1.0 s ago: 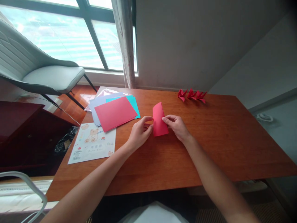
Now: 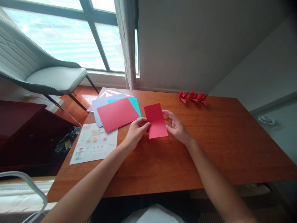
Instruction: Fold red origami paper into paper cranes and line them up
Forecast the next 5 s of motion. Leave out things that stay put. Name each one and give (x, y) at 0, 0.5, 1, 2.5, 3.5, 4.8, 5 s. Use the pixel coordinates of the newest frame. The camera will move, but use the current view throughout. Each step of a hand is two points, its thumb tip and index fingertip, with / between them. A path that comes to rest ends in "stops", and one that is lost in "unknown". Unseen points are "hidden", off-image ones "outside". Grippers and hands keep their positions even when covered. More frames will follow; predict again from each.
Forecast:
red square origami paper: (156, 121) (160, 118) (156, 122) (160, 134) (161, 135) (162, 132) (163, 130)
left hand: (153, 123)/(151, 123) (156, 128)/(155, 120) (153, 121)/(152, 124) (158, 128)/(152, 136) (159, 129)/(159, 132) (158, 126)/(156, 129) (158, 125)/(156, 128)
right hand: (164, 126)/(163, 111) (161, 124)/(159, 120) (160, 124)/(161, 119) (161, 129)/(161, 129) (160, 127)/(160, 129) (163, 123)/(163, 124) (165, 121)/(164, 123)

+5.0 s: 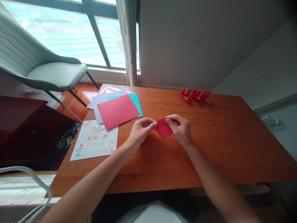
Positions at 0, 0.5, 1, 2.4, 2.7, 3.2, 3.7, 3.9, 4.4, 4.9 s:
red square origami paper: (164, 128) (158, 128) (159, 126) (163, 121) (164, 120) (162, 123) (158, 129) (159, 126) (159, 121) (160, 131)
left hand: (159, 123)/(157, 125) (153, 118)/(152, 121) (154, 118)/(152, 123) (158, 122)/(153, 130) (157, 123)/(151, 131) (155, 121)/(150, 130) (152, 119)/(147, 129) (158, 122)/(156, 129) (159, 123)/(158, 128) (157, 122)/(156, 131)
right hand: (167, 119)/(166, 120) (164, 121)/(164, 123) (166, 120)/(166, 122) (171, 116)/(171, 117) (172, 115)/(172, 116) (168, 117)/(168, 119) (163, 122)/(164, 123) (165, 119)/(166, 121) (163, 122)/(160, 121) (162, 124)/(162, 128)

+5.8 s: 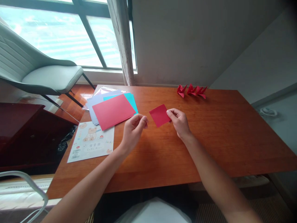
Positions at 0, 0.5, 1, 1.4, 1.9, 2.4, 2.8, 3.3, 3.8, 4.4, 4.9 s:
red square origami paper: (160, 116) (158, 117) (160, 117) (158, 117) (160, 127) (160, 127) (158, 117) (158, 120) (154, 117) (152, 115) (156, 121)
right hand: (166, 112)/(165, 116) (165, 113)/(164, 117) (166, 112)/(165, 116) (166, 112)/(165, 116) (159, 119)/(160, 121) (161, 117)/(159, 120) (166, 111)/(162, 109) (160, 118)/(157, 109) (160, 118)/(161, 107) (164, 113)/(164, 112) (155, 123)/(156, 116)

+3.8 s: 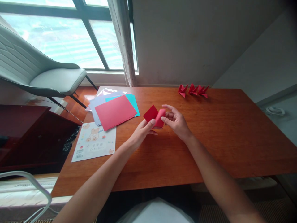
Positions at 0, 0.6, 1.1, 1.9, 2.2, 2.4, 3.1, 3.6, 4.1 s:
red square origami paper: (155, 116) (154, 115) (157, 121) (159, 120) (159, 118) (159, 116) (158, 123) (159, 127) (159, 129)
left hand: (155, 119)/(160, 118) (151, 116)/(150, 118) (152, 121)/(154, 119) (154, 124)/(156, 124) (154, 124)/(156, 123) (154, 125)/(156, 124) (144, 121)/(142, 120) (154, 131)/(160, 125) (154, 136)/(158, 129)
right hand: (161, 118)/(162, 107) (165, 113)/(165, 112) (157, 122)/(157, 116) (156, 122)/(156, 115) (156, 121)/(156, 115) (159, 120)/(157, 118) (168, 115)/(167, 110) (164, 118)/(164, 109) (165, 130)/(160, 124)

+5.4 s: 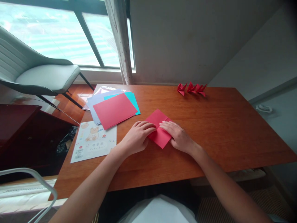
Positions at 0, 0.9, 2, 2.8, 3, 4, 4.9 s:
left hand: (146, 137)/(158, 131) (152, 136)/(157, 136) (150, 139)/(157, 137) (154, 138)/(158, 138) (153, 135)/(157, 136) (145, 127)/(143, 115) (149, 123)/(147, 117)
right hand: (170, 136)/(158, 127) (169, 139)/(161, 135) (173, 142)/(167, 137) (174, 141)/(167, 139) (173, 138)/(168, 137) (172, 127)/(175, 118) (173, 124)/(173, 116)

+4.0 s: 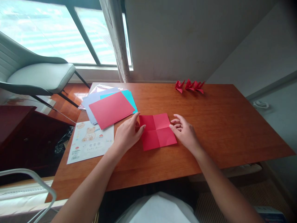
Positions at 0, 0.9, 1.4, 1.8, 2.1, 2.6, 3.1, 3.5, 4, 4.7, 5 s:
red square origami paper: (157, 131) (154, 126) (157, 125) (157, 127) (153, 127) (153, 128) (153, 137) (154, 145) (152, 123) (155, 128) (155, 127)
left hand: (143, 126)/(141, 114) (147, 122)/(145, 116) (148, 124)/(149, 121) (151, 125)/(153, 122) (149, 122)/(154, 123) (151, 126)/(152, 124) (147, 126)/(146, 122) (150, 134)/(152, 136) (145, 121)/(145, 122) (159, 139)/(156, 119) (158, 137)/(156, 117)
right hand: (170, 125)/(173, 116) (171, 123)/(171, 114) (172, 123)/(168, 120) (168, 121)/(162, 117) (156, 124)/(157, 121) (158, 125)/(155, 128) (156, 130)/(157, 137) (155, 136)/(155, 140) (165, 123)/(161, 126) (158, 131)/(155, 127) (160, 129)/(156, 125)

